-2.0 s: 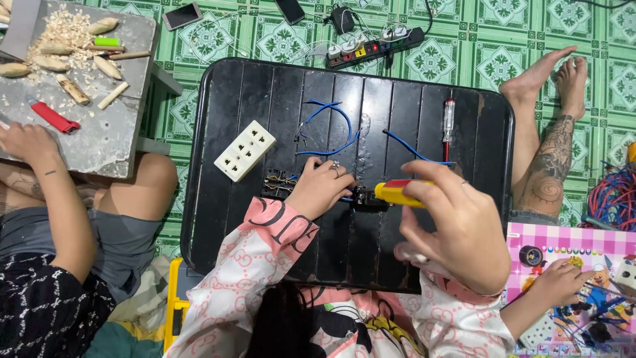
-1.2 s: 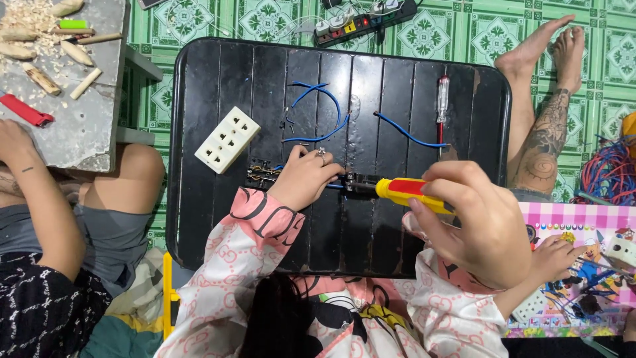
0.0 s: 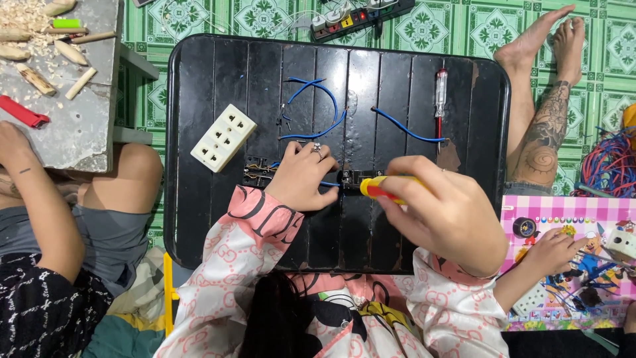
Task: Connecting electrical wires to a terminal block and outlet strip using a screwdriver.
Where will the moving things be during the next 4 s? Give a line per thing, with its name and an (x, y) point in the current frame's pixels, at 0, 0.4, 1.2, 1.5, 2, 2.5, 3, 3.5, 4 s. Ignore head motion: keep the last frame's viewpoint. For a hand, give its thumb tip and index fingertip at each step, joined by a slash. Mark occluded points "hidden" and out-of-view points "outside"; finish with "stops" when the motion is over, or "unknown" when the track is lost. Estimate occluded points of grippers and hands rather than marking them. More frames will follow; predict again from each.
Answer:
yellow and red screwdriver: (382, 187) (379, 186) (384, 186) (381, 184) (380, 187) (386, 187) (437, 199) (431, 181) (446, 186)
left hand: (335, 189)/(333, 167) (340, 188)/(337, 167) (337, 186)/(331, 182) (336, 185)/(330, 181) (334, 184)/(328, 179) (332, 184)/(326, 180) (334, 166)/(327, 158) (355, 189)/(368, 168) (358, 183)/(355, 143)
right hand: (386, 197)/(386, 180) (399, 204)/(384, 184) (388, 196)/(389, 181) (382, 184)/(387, 174) (383, 198)/(386, 176) (387, 194)/(390, 184) (447, 208)/(469, 206) (433, 182)/(446, 169) (456, 200)/(470, 185)

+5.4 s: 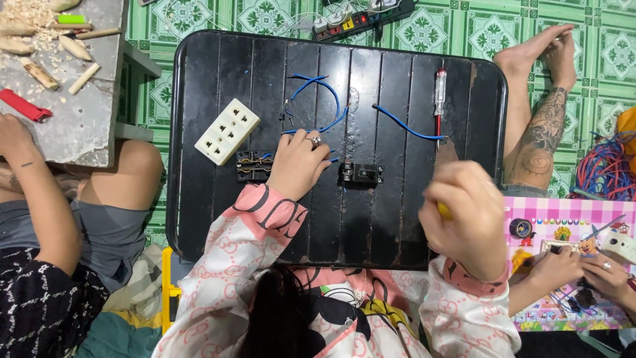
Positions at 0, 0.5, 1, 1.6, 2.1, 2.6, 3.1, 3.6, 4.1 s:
yellow and red screwdriver: (443, 210) (420, 178) (405, 157) (398, 161) (395, 163) (393, 163) (392, 162) (391, 162) (387, 164)
small black terminal block: (362, 174) (362, 174) (376, 154) (369, 156) (367, 158) (366, 157) (366, 155) (365, 158) (363, 160)
left hand: (331, 162)/(324, 156) (338, 154)/(331, 153) (337, 159)/(333, 158) (341, 162)/(337, 161) (344, 162)/(337, 162) (343, 161)/(339, 161) (333, 152)/(342, 145) (332, 155)/(341, 152) (338, 156)/(342, 152)
right hand: (428, 188)/(420, 193) (361, 181)/(367, 153) (384, 166)/(387, 144) (377, 169)/(376, 147) (375, 169)/(374, 148) (374, 167)/(373, 147) (374, 165)/(372, 145) (373, 167)/(371, 146) (369, 172)/(366, 148)

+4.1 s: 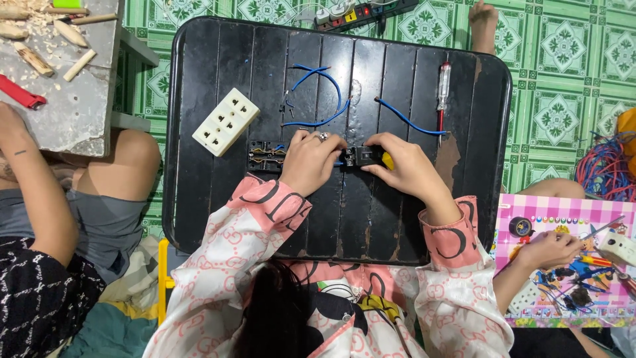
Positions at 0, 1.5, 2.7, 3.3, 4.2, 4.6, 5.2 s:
yellow and red screwdriver: (388, 160) (390, 163) (391, 158) (460, 169) (403, 132) (399, 136) (391, 139)
left hand: (338, 152)/(342, 147) (335, 162)/(332, 154) (315, 146)/(331, 148) (318, 156)/(327, 156) (270, 254)/(344, 181) (272, 153)/(320, 149) (289, 123)/(320, 160)
right hand: (369, 169)/(367, 144) (367, 171)/(369, 147) (362, 169)/(370, 139) (523, 105)/(525, 111) (440, 97)/(464, 103) (421, 104)/(443, 113) (398, 123)/(416, 120)

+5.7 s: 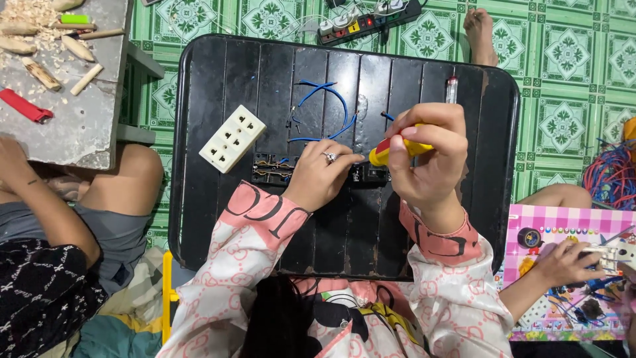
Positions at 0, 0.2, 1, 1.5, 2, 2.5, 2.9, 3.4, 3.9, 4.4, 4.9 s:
yellow and red screwdriver: (390, 150) (383, 153) (386, 144) (386, 157) (395, 156) (397, 157) (397, 163) (402, 162) (399, 165) stops
left hand: (351, 161)/(361, 157) (349, 165)/(361, 158) (346, 181)/(350, 158) stops
right hand: (392, 137)/(408, 129) (380, 139)/(387, 136) (388, 157)/(395, 107) (387, 168)/(396, 132) (399, 159)/(411, 132) (402, 162)/(416, 135) (405, 172)/(416, 152) (413, 169)/(425, 148) (387, 174)/(420, 157) (393, 169)/(415, 153) (390, 170)/(423, 156)

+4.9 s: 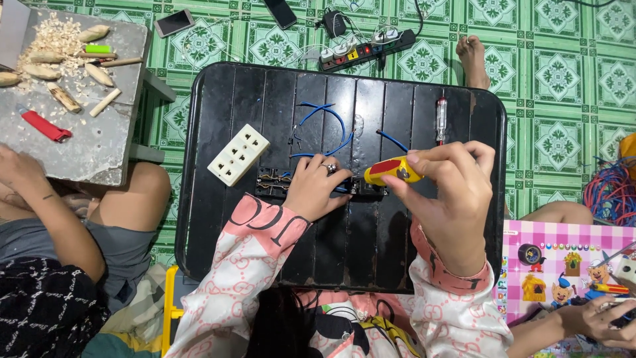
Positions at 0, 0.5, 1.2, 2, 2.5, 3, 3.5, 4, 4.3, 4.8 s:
yellow and red screwdriver: (389, 171) (391, 166) (384, 169) (399, 181) (394, 180) (389, 177) (392, 183) (384, 185) (383, 190) (386, 190)
right hand: (384, 180)/(412, 165) (374, 161)/(418, 158) (379, 180)/(395, 149) (398, 187)/(415, 159) (393, 181)/(404, 155) (387, 179)/(395, 156) (370, 183)/(405, 163) (369, 195)/(381, 160) (382, 206)/(377, 163) (388, 209)/(388, 166)

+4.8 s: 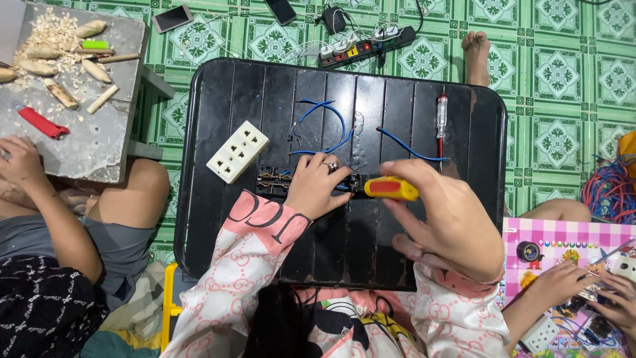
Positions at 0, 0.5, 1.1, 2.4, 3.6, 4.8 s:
yellow and red screwdriver: (388, 188) (389, 193) (397, 196) (393, 179) (418, 171) (405, 163)
left hand: (347, 192)/(348, 172) (347, 192)/(348, 172) (347, 192)/(348, 172) (348, 193)/(350, 172) (366, 349)/(386, 339) (364, 213)/(365, 176)
right hand: (389, 207)/(390, 164) (382, 209)/(387, 175) (385, 210)/(402, 176) (382, 184)/(401, 157) (408, 173)/(430, 145) (395, 172)/(412, 140)

